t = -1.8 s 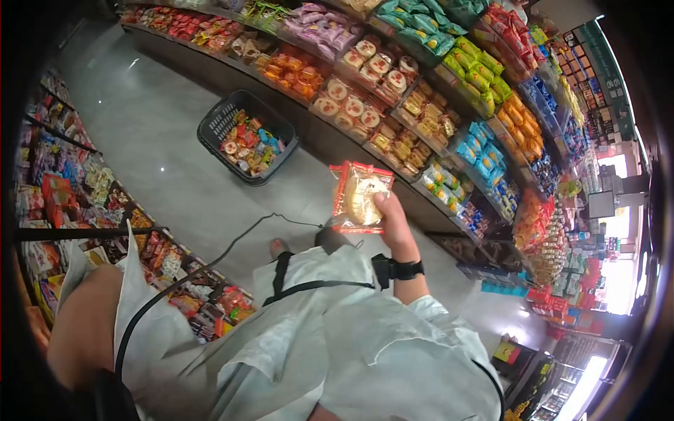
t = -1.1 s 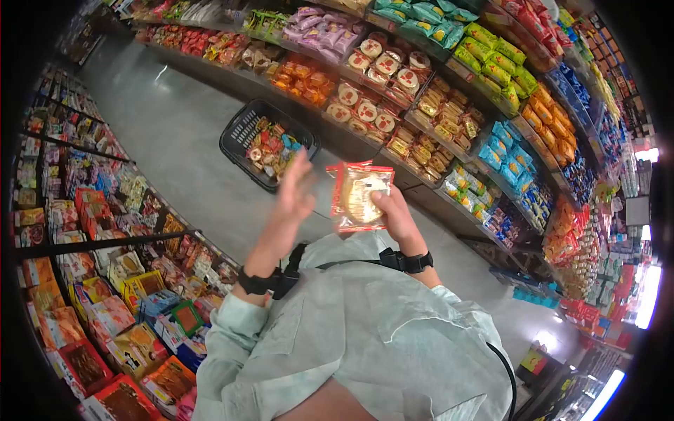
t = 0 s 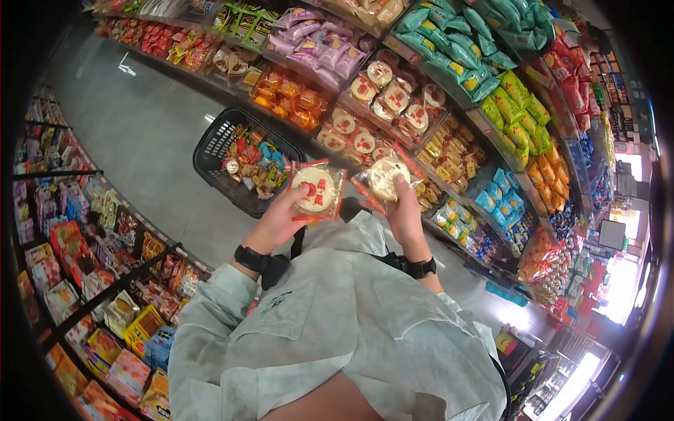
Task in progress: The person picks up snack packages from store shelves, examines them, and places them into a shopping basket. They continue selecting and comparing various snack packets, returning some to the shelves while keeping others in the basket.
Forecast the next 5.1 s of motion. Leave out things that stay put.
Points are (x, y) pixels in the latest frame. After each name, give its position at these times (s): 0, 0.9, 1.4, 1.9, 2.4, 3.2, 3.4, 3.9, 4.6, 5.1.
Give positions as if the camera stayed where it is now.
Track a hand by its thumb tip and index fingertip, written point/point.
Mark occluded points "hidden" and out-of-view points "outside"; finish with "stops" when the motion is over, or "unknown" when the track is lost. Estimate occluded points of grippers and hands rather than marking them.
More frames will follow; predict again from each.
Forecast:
round white pastry in red-edged wrapper: (388, 178) (380, 75) (377, 70) (377, 70) (377, 70) hidden hidden hidden hidden hidden
round white pastry in red-edged wrapper: (315, 191) (278, 150) (281, 150) (311, 173) (396, 104) (390, 102) (394, 100) (394, 100) hidden hidden
round white pastry in red-edged wrapper: hidden hidden hidden hidden (315, 150) (310, 140) (308, 140) (328, 140) (376, 82) (367, 85)
orange wrapped cake: hidden hidden hidden hidden hidden hidden hidden (308, 166) (286, 149) (290, 149)
left hand: (305, 188)/(319, 179) (271, 141)/(279, 136) (270, 144)/(279, 137) (302, 172)/(311, 155) (324, 164)/(320, 147) (322, 151)/(312, 137) (319, 152)/(313, 138) (321, 173)/(318, 152) (290, 150)/(285, 142) (293, 147)/(288, 140)
right hand: (400, 176)/(380, 167) (391, 69)/(391, 67) (368, 98)/(368, 92) (321, 174)/(324, 161) (399, 114)/(399, 116) (402, 88)/(397, 95) (380, 99)/(373, 102) (338, 150)/(338, 147) (377, 94)/(383, 91) (378, 101)/(387, 93)

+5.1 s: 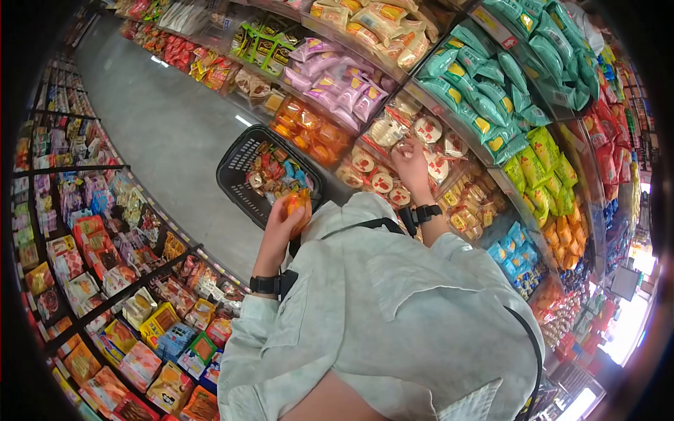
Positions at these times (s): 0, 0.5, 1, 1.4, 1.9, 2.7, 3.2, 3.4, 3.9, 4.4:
orange wrapped cake: (298, 207) (304, 223) (326, 265) (332, 285) (298, 228) (324, 130) hidden hidden hidden hidden
left hand: (300, 208)/(297, 196) (300, 225)/(307, 208) (324, 270)/(333, 256) (323, 292)/(324, 278) (290, 232)/(288, 231) (326, 138)/(316, 126) (275, 204)/(275, 207) (259, 246)/(258, 244) (263, 314)/(260, 308) (236, 290)/(238, 290)
right hand: (395, 152)/(406, 141) (358, 216)/(362, 202) (329, 278)/(340, 260) (340, 297)/(350, 288) (377, 302)/(379, 300) (355, 331)/(355, 329) (382, 313)/(382, 310) (401, 298)/(400, 296) (380, 277)/(379, 275) (348, 312)/(348, 310)

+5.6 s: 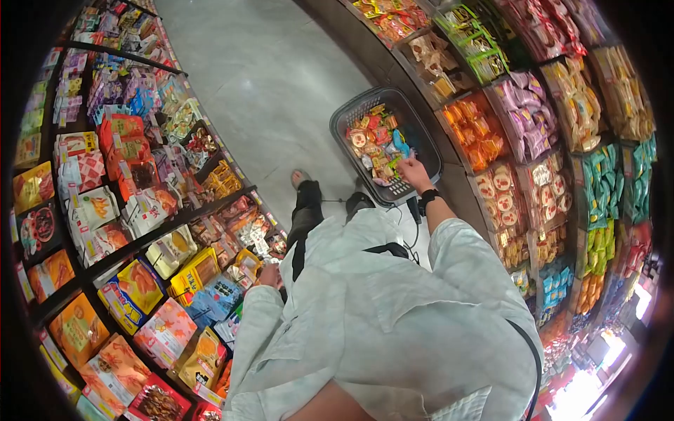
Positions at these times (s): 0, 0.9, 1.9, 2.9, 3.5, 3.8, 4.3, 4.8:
left hand: (280, 265)/(281, 268) (207, 162)/(210, 166) (242, 15)/(243, 18) (306, 46)/(307, 48) (339, 97)/(347, 86) (336, 102)/(343, 94) stops
right hand: (397, 162)/(397, 165) (346, 135)/(346, 138) (304, 148)/(301, 149) (315, 165)/(313, 165) (371, 137)/(372, 139) (375, 124)/(389, 129) (374, 119)/(385, 130) (369, 119)/(382, 125)

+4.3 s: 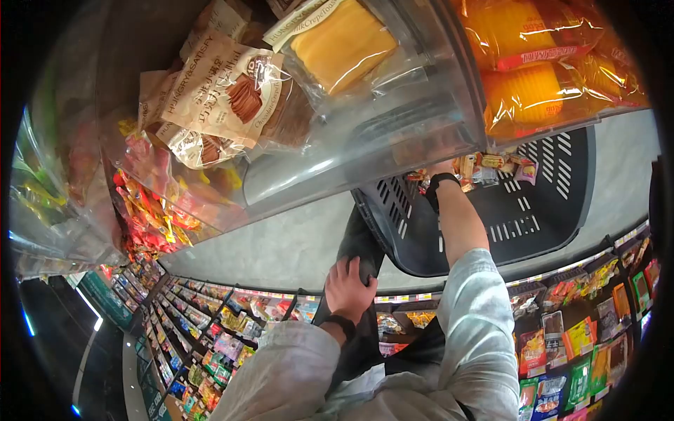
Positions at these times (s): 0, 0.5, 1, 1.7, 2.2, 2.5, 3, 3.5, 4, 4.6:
green and black snack packet: hidden hidden hidden (410, 201) (402, 192) (407, 191) (408, 188) (424, 182) outside outside
red snack packet: hidden hidden hidden (428, 216) (430, 212) (430, 210) (431, 206) (435, 205) outside outside
left hand: (369, 278)/(357, 258) (372, 278)/(359, 259) (374, 277)/(362, 258) (379, 274)/(366, 254) (383, 274)/(369, 254) (384, 274)/(370, 255) (384, 274)/(371, 254) (381, 272)/(369, 254) (357, 269)/(349, 247) outside
right hand: (410, 146)/(434, 123) (409, 153)/(424, 131) (414, 160)/(431, 142) (418, 211)/(418, 187) (414, 205)/(405, 182) (419, 203)/(414, 181) (419, 199)/(418, 181) (431, 198)/(436, 173) outside outside

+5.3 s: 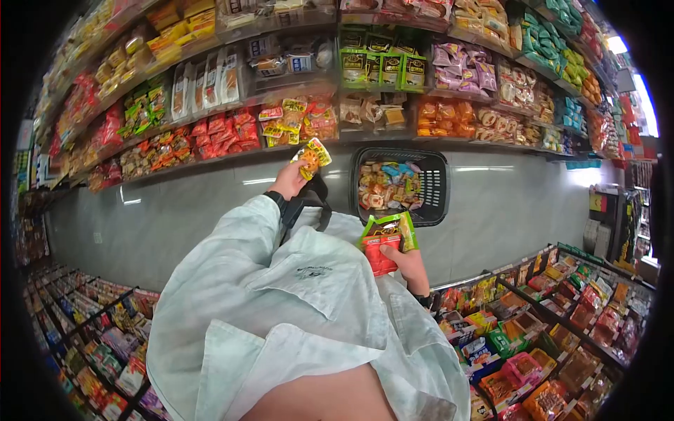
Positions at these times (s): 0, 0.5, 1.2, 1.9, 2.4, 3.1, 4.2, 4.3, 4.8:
yellow-orange snack packet: (312, 158) (310, 114) hidden hidden hidden hidden hidden hidden hidden
green and black snack packet: (383, 229) (373, 197) (369, 155) (302, 218) (185, 235) (124, 233) (100, 192) (99, 195) (108, 189)
red snack packet: (382, 254) (363, 211) (366, 182) (310, 247) (189, 262) (127, 237) (100, 195) (98, 199) (148, 184)
red snack packet: hidden hidden hidden hidden hidden (134, 244) (103, 205) (101, 208) (110, 206)
yellow and green snack packet: (408, 232) (395, 204) (400, 163) (337, 204) (198, 221) (132, 185) (112, 192) (110, 197) (158, 208)
left hand: (305, 160)/(305, 158) (312, 126)/(307, 117) (356, 176)/(363, 147) (312, 252)/(304, 206) (195, 266)/(202, 237) (130, 245)/(136, 228) (100, 207)/(107, 194) (98, 210)/(106, 197) (107, 206)/(113, 198)
right hand: (382, 247)/(386, 227) (362, 210)/(379, 193) (369, 171)/(379, 152) (325, 202)/(308, 202) (189, 228)/(189, 218) (124, 178)/(128, 177) (106, 198)/(113, 188) (104, 202)/(112, 194) (156, 188)/(161, 186)

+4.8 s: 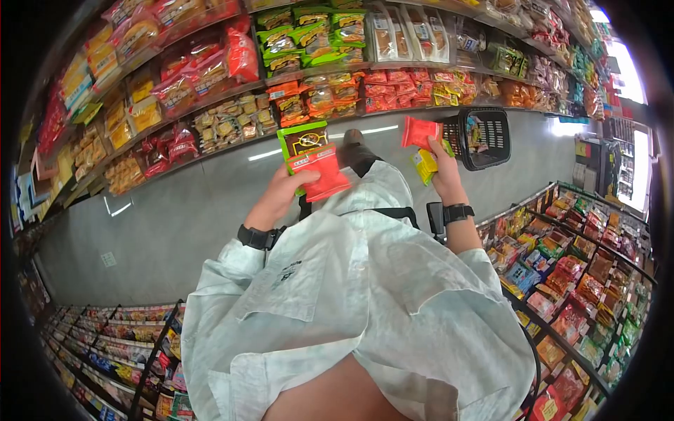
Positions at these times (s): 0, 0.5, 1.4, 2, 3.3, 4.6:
green and black snack packet: (305, 144) (349, 141) (364, 142) (340, 155) (380, 118) (371, 131)
red snack packet: (421, 133) (433, 102) (427, 96) (425, 98) hidden hidden
red snack packet: (320, 174) (369, 162) (385, 162) (357, 175) (403, 132) (390, 152)
yellow and green snack packet: (427, 163) (433, 120) (426, 116) (434, 138) (433, 89) (426, 153)
left hand: (315, 174)/(320, 159) (369, 160)/(361, 150) (386, 161)/(377, 151) (356, 174)/(352, 165) (403, 129)/(392, 124) (397, 149)/(391, 137)
right hand: (430, 139)/(426, 137) (434, 102)/(433, 108) (422, 99)/(422, 102) (426, 127)/(426, 124) (427, 74)/(430, 72) (409, 156)/(402, 146)

